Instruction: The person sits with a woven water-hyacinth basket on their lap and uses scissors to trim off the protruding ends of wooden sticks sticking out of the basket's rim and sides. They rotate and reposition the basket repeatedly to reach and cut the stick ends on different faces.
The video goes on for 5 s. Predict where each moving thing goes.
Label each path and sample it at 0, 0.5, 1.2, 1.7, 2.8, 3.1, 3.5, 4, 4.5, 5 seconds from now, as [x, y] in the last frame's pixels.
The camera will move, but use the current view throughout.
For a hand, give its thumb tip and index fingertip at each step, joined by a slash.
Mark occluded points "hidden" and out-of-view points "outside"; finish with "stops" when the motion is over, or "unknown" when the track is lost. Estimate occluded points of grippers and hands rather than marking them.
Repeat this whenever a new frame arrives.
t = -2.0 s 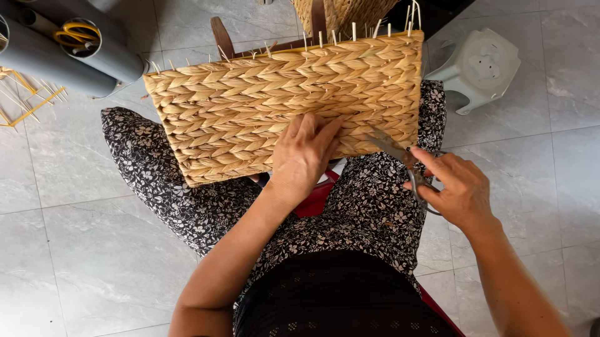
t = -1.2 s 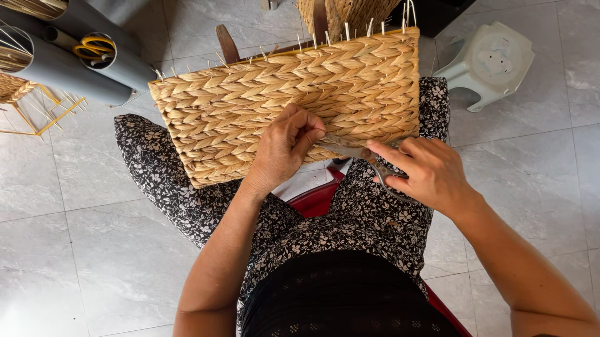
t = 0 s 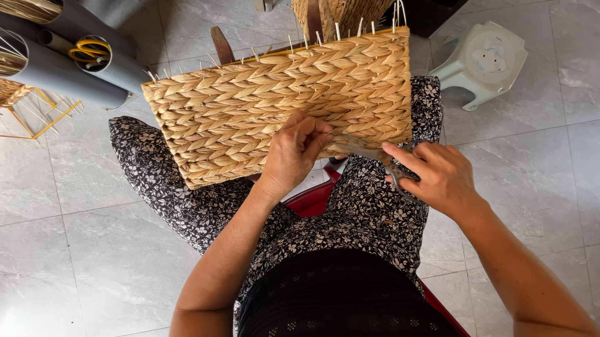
rectangular woven basket with yellow rim: [284, 107] [288, 107] [310, 102] [318, 96] [303, 111] [298, 116] [305, 124] [291, 135] [284, 134] [285, 135]
large metal scissors: [383, 155] [372, 156] [370, 157] [288, 148] [279, 179] [425, 107] [428, 121] [413, 149] [409, 145] [418, 125]
left hand: [329, 137]/[325, 134] [330, 132]/[327, 129] [213, 176]/[208, 177] [214, 159]/[208, 164] [120, 149]/[99, 127] [158, 108]/[133, 87] [211, 97]/[199, 100] [320, 137]/[312, 104] [360, 107]/[356, 89] [327, 136]/[338, 112]
right hand: [395, 176]/[385, 146] [390, 169]/[376, 143] [371, 179]/[371, 143] [319, 162]/[282, 139] [301, 189]/[280, 164] [404, 126]/[427, 98] [409, 139]/[431, 114] [394, 171]/[414, 147] [393, 170]/[411, 143] [419, 166]/[427, 117]

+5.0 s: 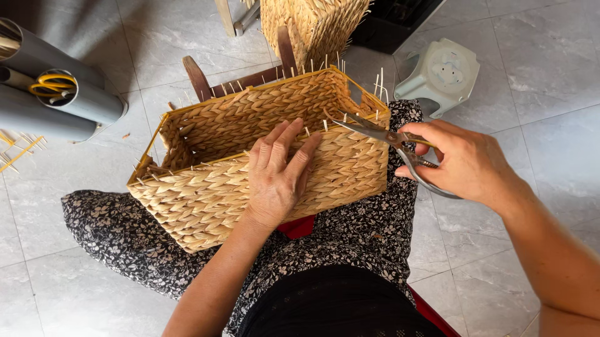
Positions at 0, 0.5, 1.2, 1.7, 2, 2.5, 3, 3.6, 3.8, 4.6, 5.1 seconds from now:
rectangular woven basket with yellow rim: [267, 157] [268, 157] [268, 157] [268, 157] [273, 156] [275, 156] [276, 156] [275, 155] [275, 155] [276, 154] [280, 150]
large metal scissors: [393, 139] [388, 129] [377, 125] [380, 126] [379, 129] [375, 126] [385, 128] [357, 123] [353, 125] [346, 123] [359, 120]
left hand: [309, 155]/[317, 132] [312, 158]/[321, 133] [309, 168]/[317, 148] [310, 171]/[318, 153] [312, 175]/[321, 157] [315, 175]/[323, 158] [318, 176]/[324, 158] [319, 176]/[325, 158] [320, 177]/[325, 157] [320, 177]/[326, 156] [308, 173]/[314, 158]
right hand: [398, 176]/[401, 130] [396, 163]/[400, 131] [386, 170]/[388, 121] [387, 160]/[389, 130] [390, 174]/[391, 124] [398, 168]/[397, 127] [409, 172]/[412, 130] [370, 168]/[375, 125] [365, 166]/[369, 125] [359, 167]/[366, 126] [370, 161]/[381, 122]

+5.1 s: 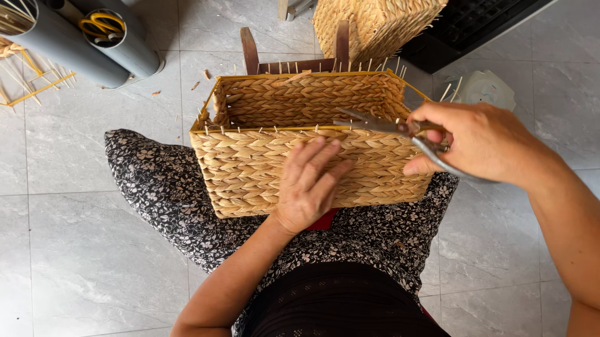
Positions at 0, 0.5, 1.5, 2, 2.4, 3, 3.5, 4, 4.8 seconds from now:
rectangular woven basket with yellow rim: [317, 141] [316, 140] [320, 137] [324, 136] [325, 135] [330, 134] [333, 133] [332, 133] [324, 134]
large metal scissors: [401, 129] [361, 127] [343, 123] [335, 117] [341, 112] [363, 132] [289, 174] [278, 161] [351, 177]
left hand: [339, 169]/[350, 156] [309, 157]/[318, 133] [288, 148]/[282, 122] [291, 149]/[287, 122] [248, 146]/[237, 123] [232, 130]/[218, 113] [227, 123]/[218, 121] [232, 127]/[214, 123] [235, 120]/[220, 85]
right hand: [403, 172]/[421, 136] [364, 172]/[379, 130] [348, 169]/[361, 118] [339, 158]/[354, 128] [345, 156]/[355, 114] [337, 131]/[342, 109] [306, 176]/[290, 152] [286, 179]/[280, 141] [341, 182]/[356, 152]

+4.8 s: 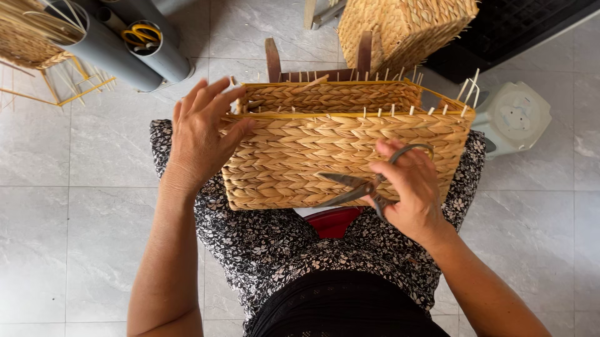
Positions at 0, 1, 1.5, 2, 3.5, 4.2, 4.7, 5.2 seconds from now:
rectangular woven basket with yellow rim: [342, 143] [336, 145] [337, 144] [337, 145] [319, 144] [317, 142] [320, 146] [325, 151]
large metal scissors: [367, 187] [312, 166] [311, 163] [313, 172] [408, 173] [383, 143] [459, 175] [445, 186]
left hand: [256, 127]/[244, 94] [314, 125]/[309, 113] [301, 105]/[314, 106] [314, 112]/[316, 111] [362, 123]/[362, 118] [359, 108]/[353, 114] [357, 123]/[367, 112] [373, 138]/[367, 138]
right hand: [357, 192]/[374, 163] [324, 179]/[319, 143] [332, 172]/[319, 142] [339, 173]/[320, 149] [399, 175]/[419, 147] [380, 166]/[402, 125] [433, 163]/[461, 146] [421, 184]/[444, 166]

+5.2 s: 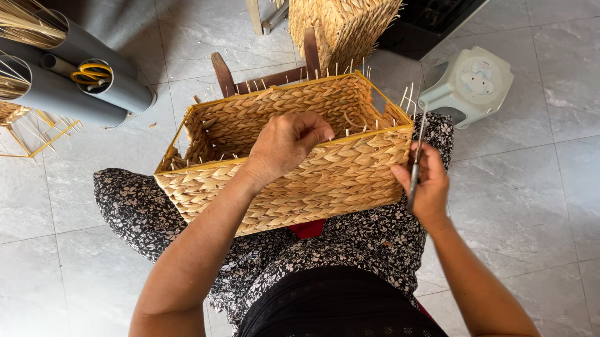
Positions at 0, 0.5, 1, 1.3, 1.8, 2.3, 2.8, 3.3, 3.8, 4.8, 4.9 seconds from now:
rectangular woven basket with yellow rim: [291, 153] [291, 153] [291, 155] [296, 153] [313, 141] [287, 152] [277, 146] [334, 158] [319, 172] [315, 174] [315, 174]
large metal scissors: [416, 164] [392, 148] [382, 137] [393, 136] [448, 110] [431, 125] [439, 125] [450, 138] [514, 120] [339, 155] [336, 156]
left hand: [331, 132]/[328, 133] [317, 151]/[294, 151] [327, 150]/[304, 152] [327, 145]/[313, 135] [350, 200]/[357, 176] [374, 124]/[368, 93] [374, 103]/[360, 105] [193, 98]/[206, 116] [225, 176]/[239, 161] [279, 164]/[279, 153] [281, 164]/[280, 155]
right hand: [393, 166]/[411, 145] [391, 182]/[402, 141] [381, 173]/[395, 141] [399, 167]/[408, 146] [421, 126]/[434, 119] [415, 136]/[412, 127] [413, 132]/[418, 124] [437, 154]/[432, 116] [467, 139]/[481, 116] [355, 209]/[352, 146] [353, 210]/[346, 145]

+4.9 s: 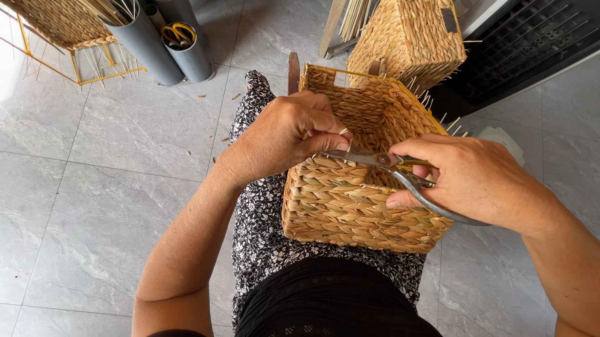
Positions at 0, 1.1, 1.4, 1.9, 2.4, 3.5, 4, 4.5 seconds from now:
rectangular woven basket with yellow rim: [370, 164] [376, 161] [376, 162] [377, 162] [376, 163] [376, 163] [370, 162] [358, 165]
large metal scissors: [384, 160] [358, 228] [339, 223] [322, 221] [325, 223] [303, 216] [420, 255] [471, 227]
left hand: [345, 147]/[345, 139] [308, 160]/[314, 145] [314, 161]/[316, 152] [315, 170]/[308, 163] [311, 170]/[311, 164] [309, 156]/[313, 152] [309, 160]/[300, 147] [314, 159]/[305, 150]
right hand: [387, 209]/[393, 156] [362, 217]/[360, 197] [351, 210]/[344, 193] [351, 209]/[332, 193] [343, 204]/[332, 195] [334, 209]/[312, 190] [407, 248]/[421, 226] [450, 255]/[474, 217]

